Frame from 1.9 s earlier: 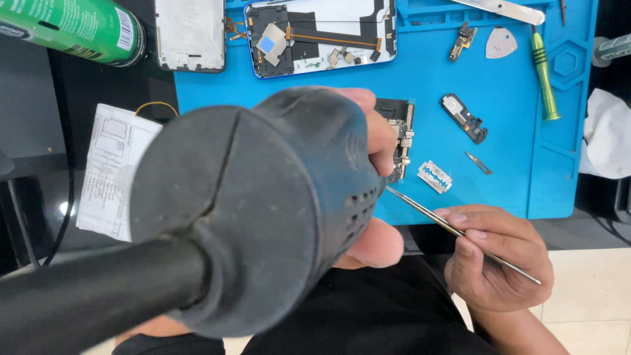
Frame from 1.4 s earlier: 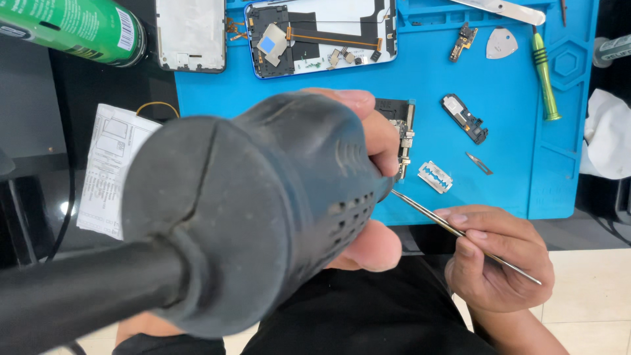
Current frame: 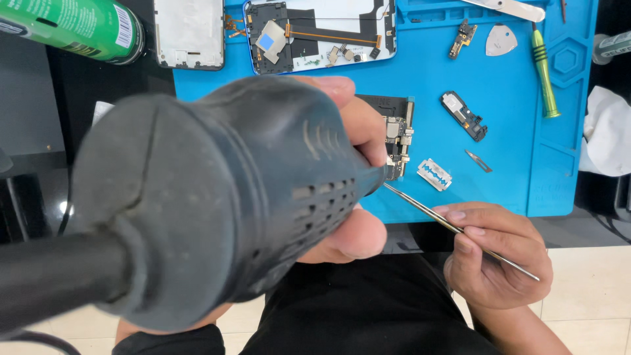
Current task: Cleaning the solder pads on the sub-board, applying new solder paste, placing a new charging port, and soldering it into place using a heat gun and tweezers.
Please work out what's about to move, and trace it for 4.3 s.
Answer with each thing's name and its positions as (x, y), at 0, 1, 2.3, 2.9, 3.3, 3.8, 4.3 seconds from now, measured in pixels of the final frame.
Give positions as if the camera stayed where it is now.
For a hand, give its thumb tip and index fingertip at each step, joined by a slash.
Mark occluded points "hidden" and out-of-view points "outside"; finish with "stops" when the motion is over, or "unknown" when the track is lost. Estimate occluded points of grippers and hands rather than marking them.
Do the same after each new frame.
black hot air gun: (237, 192) (235, 187) (233, 175) (236, 176) (223, 178) (212, 171) (215, 173)
gold metal tweezers: (461, 232) (462, 231) (473, 230) (473, 230) (475, 230) (466, 225) (474, 222)
left hand: (383, 249)/(370, 168) (389, 247)/(370, 171) (380, 232)/(376, 152) (364, 236)/(348, 86) (365, 232)/(345, 84) (356, 226)/(341, 74) (370, 234)/(369, 153)
right hand: (464, 239)/(473, 237) (464, 237)/(473, 235) (477, 237)/(484, 233) (478, 235)/(486, 233) (487, 239)/(493, 236) (468, 231)/(478, 229) (484, 233)/(498, 231)

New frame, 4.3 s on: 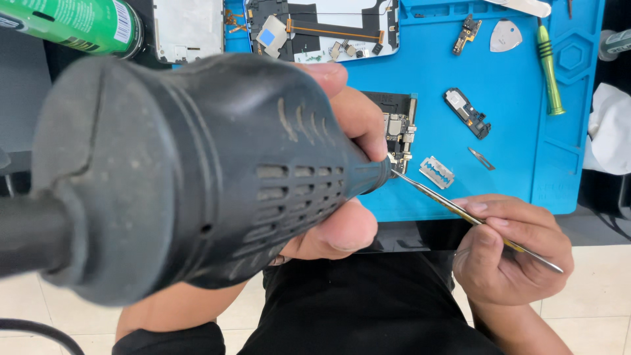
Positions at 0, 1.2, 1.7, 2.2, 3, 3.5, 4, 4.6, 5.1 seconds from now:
black hot air gun: (215, 173) (212, 184) (182, 166) (174, 145) (173, 146) (168, 149) (167, 148) (177, 144) (172, 152)
left hand: (373, 236)/(371, 153) (361, 242)/(344, 83) (314, 228)/(304, 212) (294, 222)/(340, 126) (290, 225)/(352, 149) (280, 227)/(349, 153) (271, 227)/(351, 153) (329, 201)/(333, 98) (346, 163)/(315, 176)

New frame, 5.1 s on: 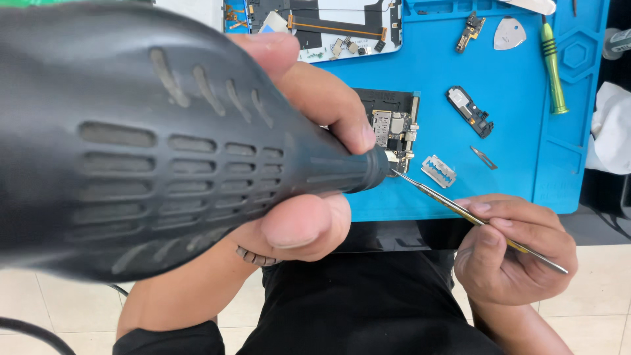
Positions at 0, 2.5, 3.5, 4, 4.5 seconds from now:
black hot air gun: (173, 150) (179, 154) (200, 165) (219, 174) (202, 170)
left hand: (348, 161)/(316, 175) (311, 221)/(362, 143) (342, 235)/(322, 74) (358, 242)/(343, 84) (348, 237)/(332, 79)

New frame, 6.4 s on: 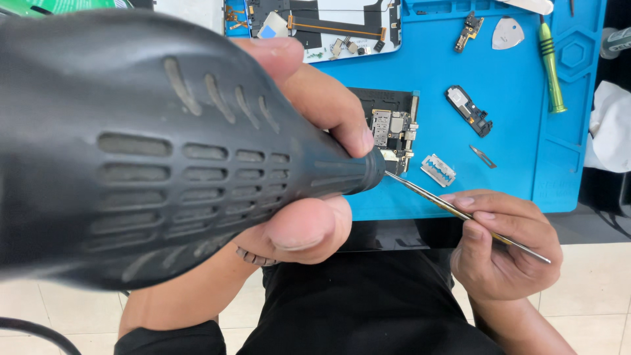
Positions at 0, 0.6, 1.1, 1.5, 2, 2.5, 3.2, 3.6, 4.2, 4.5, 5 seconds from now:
black hot air gun: (173, 156) (176, 156) (193, 161) (226, 179) (107, 249) hidden outside outside outside stops
gold metal tweezers: (467, 217) (469, 218) (485, 220) (496, 221) (497, 219) (508, 204) (469, 168) (467, 170) (478, 189) (461, 175) (478, 173)
green spray can with red straw: (64, 6) (64, 6) (64, 6) (64, 6) (64, 6) (64, 6) (64, 6) (64, 6) (64, 6) (64, 6) outside
left hand: (283, 238)/(266, 225) (293, 236)/(265, 223) (336, 227)/(312, 72) (365, 240)/(349, 88) outside/(253, 40) unknown
right hand: (471, 223)/(480, 221) (472, 226)/(481, 222) (499, 234)/(513, 230) (513, 231)/(526, 229) (521, 234)/(527, 231) (547, 238)/(548, 220) (503, 192)/(505, 186) (502, 193)/(504, 188) (509, 215)/(521, 205) (466, 217)/(470, 209) (496, 210)/(499, 208)

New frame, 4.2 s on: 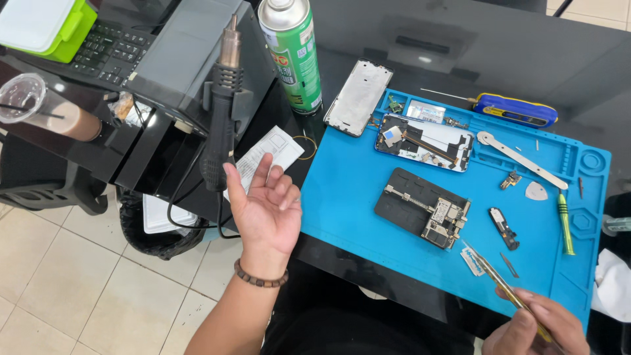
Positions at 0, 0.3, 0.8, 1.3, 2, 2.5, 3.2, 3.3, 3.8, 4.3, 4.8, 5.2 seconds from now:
gold metal tweezers: (503, 286) (491, 269) (506, 266) stops
green spray can with red straw: (293, 54) (293, 54) (288, 43) (351, 66) outside outside outside outside (501, 352) outside (505, 353) (502, 348)
left hand: (228, 170)/(266, 160) (329, 153)/(302, 124) (321, 77)/(263, 60) (391, 128)/(331, 83) (424, 325)/(412, 282) (397, 291)/(391, 283) stops
right hand: (525, 308)/(535, 307) (489, 302)/(494, 294) (515, 295)/(518, 292) (514, 293)/(528, 284) outside/(557, 346) outside/(499, 328) outside/(499, 319) outside/(499, 319) outside/(493, 316) outside/(504, 322) outside/(497, 319) outside/(496, 318)

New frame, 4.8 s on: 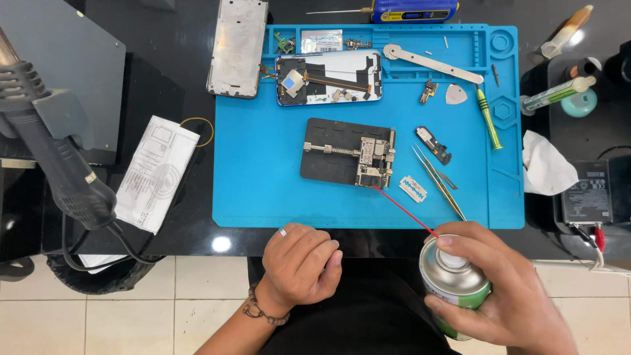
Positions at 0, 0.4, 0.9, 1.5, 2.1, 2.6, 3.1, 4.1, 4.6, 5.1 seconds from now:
green spray can with red straw: (455, 281) (451, 278) (454, 280) (433, 292) (105, 49) (119, 24) (122, 12) (150, 21) stops
left hand: (338, 257)/(336, 251) (340, 256)/(338, 251) (339, 257)/(338, 252) (405, 346)/(380, 256) (169, 92)/(59, 33) (152, 63)/(42, 24) (149, 12)/outside (144, 19)/outside (186, 76)/(112, 51) (319, 168)/(312, 142)
right hand: (429, 304)/(442, 249) (427, 303)/(441, 249) (431, 305)/(444, 250) outside/(539, 286) (479, 223)/(519, 203) (478, 206)/(494, 190) (479, 205)/(492, 192) (476, 205)/(488, 190) (474, 205)/(486, 190) (465, 204)/(478, 189)

